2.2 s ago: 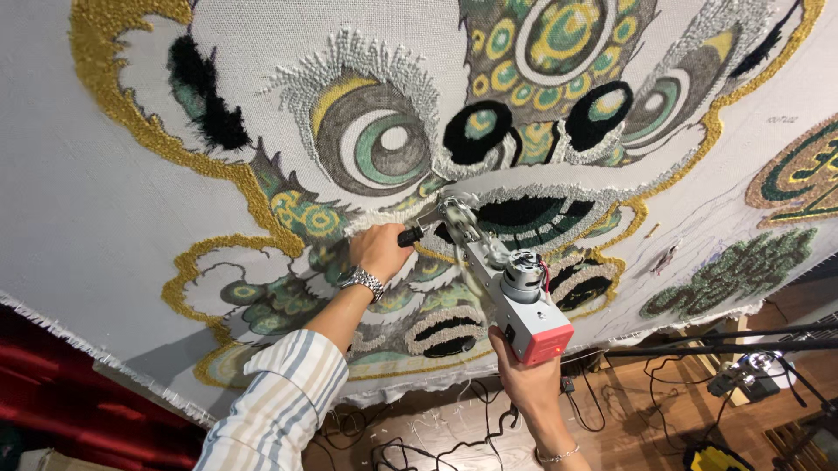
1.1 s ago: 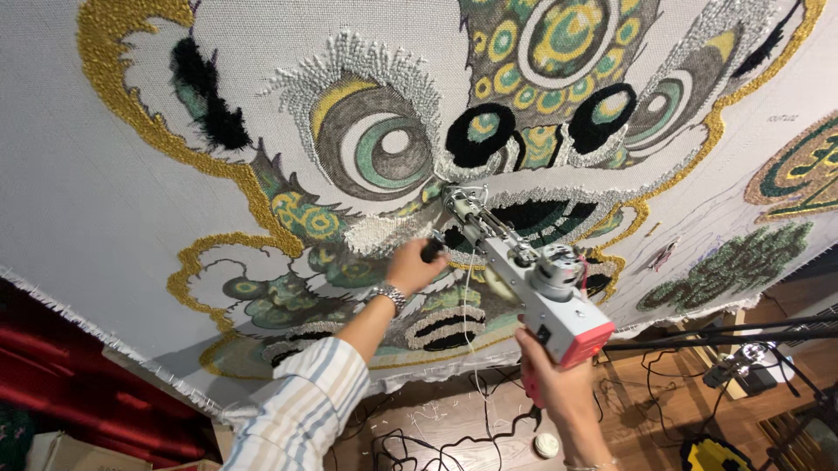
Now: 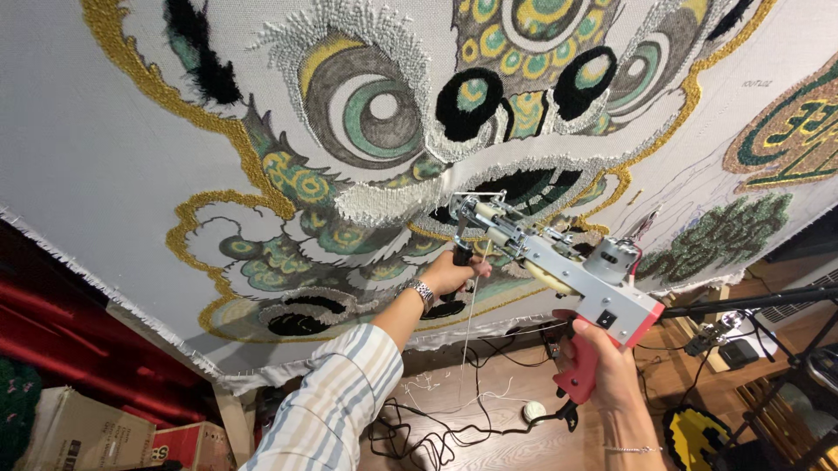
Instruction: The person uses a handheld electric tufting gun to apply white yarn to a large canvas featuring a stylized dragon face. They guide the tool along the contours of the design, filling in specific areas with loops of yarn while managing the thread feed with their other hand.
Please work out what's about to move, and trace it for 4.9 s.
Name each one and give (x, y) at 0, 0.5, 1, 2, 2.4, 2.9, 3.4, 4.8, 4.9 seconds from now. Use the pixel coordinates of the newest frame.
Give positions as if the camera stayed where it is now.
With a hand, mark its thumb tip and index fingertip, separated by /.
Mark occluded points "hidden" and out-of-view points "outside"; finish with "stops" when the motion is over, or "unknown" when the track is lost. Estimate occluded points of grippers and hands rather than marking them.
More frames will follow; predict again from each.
grey and red electric tufting gun: (571, 276) (568, 283) (589, 284) (563, 290) (556, 284) (549, 275) (534, 267) (496, 258) (496, 258)
left hand: (488, 268)/(485, 273) (461, 247)/(459, 245) (445, 213)/(443, 215) (493, 274)/(484, 264) (477, 272)/(475, 275) (467, 269)/(461, 273) (464, 259)/(459, 264) (406, 212)/(399, 210) (405, 212)/(398, 210)
right hand: (579, 323)/(561, 315) (579, 331)/(568, 322) (597, 334)/(591, 323) (570, 335)/(561, 327) (561, 328)/(548, 324) (550, 316)/(539, 314) (526, 304)/(519, 305) (475, 295)/(481, 299) (474, 296)/(479, 302)

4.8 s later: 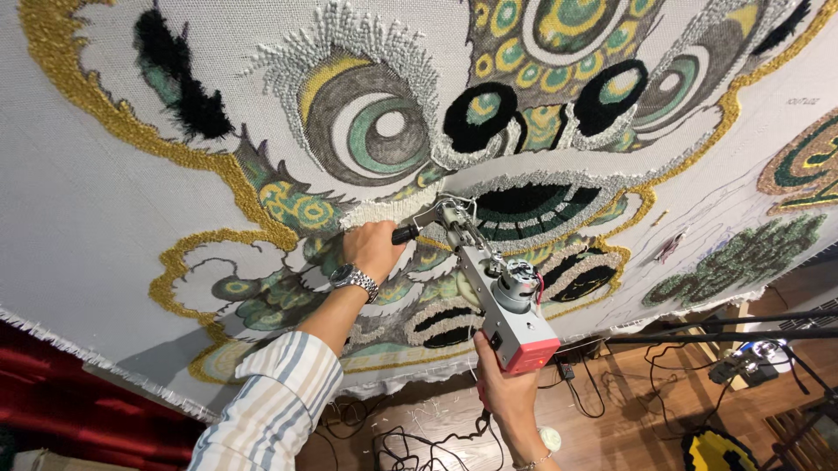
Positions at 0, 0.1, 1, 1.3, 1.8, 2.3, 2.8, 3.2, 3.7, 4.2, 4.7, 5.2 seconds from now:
grey and red electric tufting gun: (501, 296) (502, 296) (508, 291) (509, 289) (503, 281) (507, 280) (510, 278) (514, 284) (582, 290) (609, 316) (577, 322) (563, 309)
left hand: (403, 242)/(395, 240) (402, 242)/(395, 240) (401, 236)/(392, 235) (400, 231)/(392, 232) (395, 226)/(388, 221) (397, 226)/(387, 214) (400, 228)/(392, 217) (405, 238)/(395, 227) (497, 273)/(502, 266) (504, 292)/(508, 289) (478, 311)/(482, 312) (469, 302)/(474, 305)
right hand: (479, 340)/(486, 344) (478, 340)/(483, 346) (482, 336)/(489, 337) (484, 335)/(492, 333) (478, 329)/(485, 329) (479, 328)/(486, 331) (485, 330)/(492, 324) (487, 336)/(494, 329) (587, 354)/(576, 339) (624, 387)/(596, 362) (586, 382)/(564, 370) (568, 365)/(547, 355)

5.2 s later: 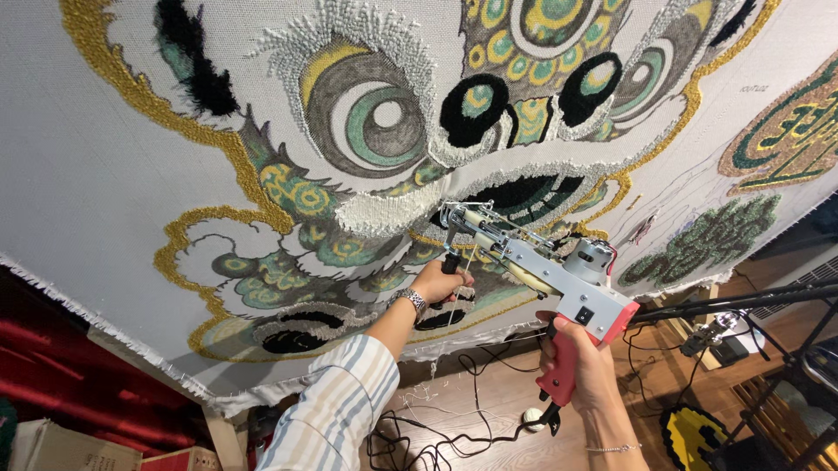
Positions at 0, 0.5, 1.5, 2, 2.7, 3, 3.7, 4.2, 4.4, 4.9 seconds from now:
grey and red electric tufting gun: (554, 277) (530, 267) (500, 265) (504, 259) (516, 251) (520, 251) (596, 270) (573, 283) (564, 285) (560, 276)
left hand: (465, 279)/(470, 281) (457, 258)/(453, 261) (411, 226)/(401, 218) (411, 222)/(403, 217) (418, 212)/(409, 205) (421, 212)/(410, 209) (507, 251)/(510, 254) (485, 271)/(483, 278) (477, 276)/(476, 282) (474, 269)/(474, 274)
right hand: (560, 321)/(540, 317) (520, 308)/(516, 305) (483, 308)/(489, 304) (485, 301)/(491, 302) (494, 294)/(507, 286) (498, 298)/(501, 296) (614, 324)/(590, 308) (587, 336)/(559, 329) (577, 332)/(555, 327) (568, 319)/(545, 317)

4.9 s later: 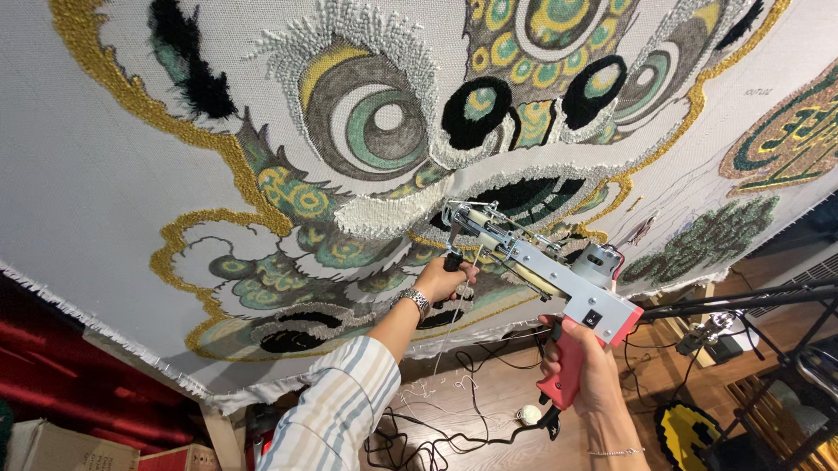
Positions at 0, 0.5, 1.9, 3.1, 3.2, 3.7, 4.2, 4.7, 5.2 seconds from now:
grey and red electric tufting gun: (560, 279) (526, 268) (510, 262) (521, 250) (527, 252) (586, 275) (586, 296) (562, 294) (549, 289)
left hand: (474, 271)/(473, 275) (449, 250)/(439, 250) (419, 220)/(411, 216) (427, 208)/(415, 211) (431, 211)/(417, 218) (499, 249)/(500, 259) (495, 277)/(495, 278) (476, 277)/(476, 280) (468, 274)/(464, 279)
right hand: (568, 324)/(544, 321) (517, 307)/(513, 305) (488, 298)/(489, 313) (497, 289)/(499, 301) (503, 291)/(505, 299) (594, 326)/(569, 314) (601, 352)/(583, 339) (568, 339)/(553, 335) (553, 331)/(537, 327)

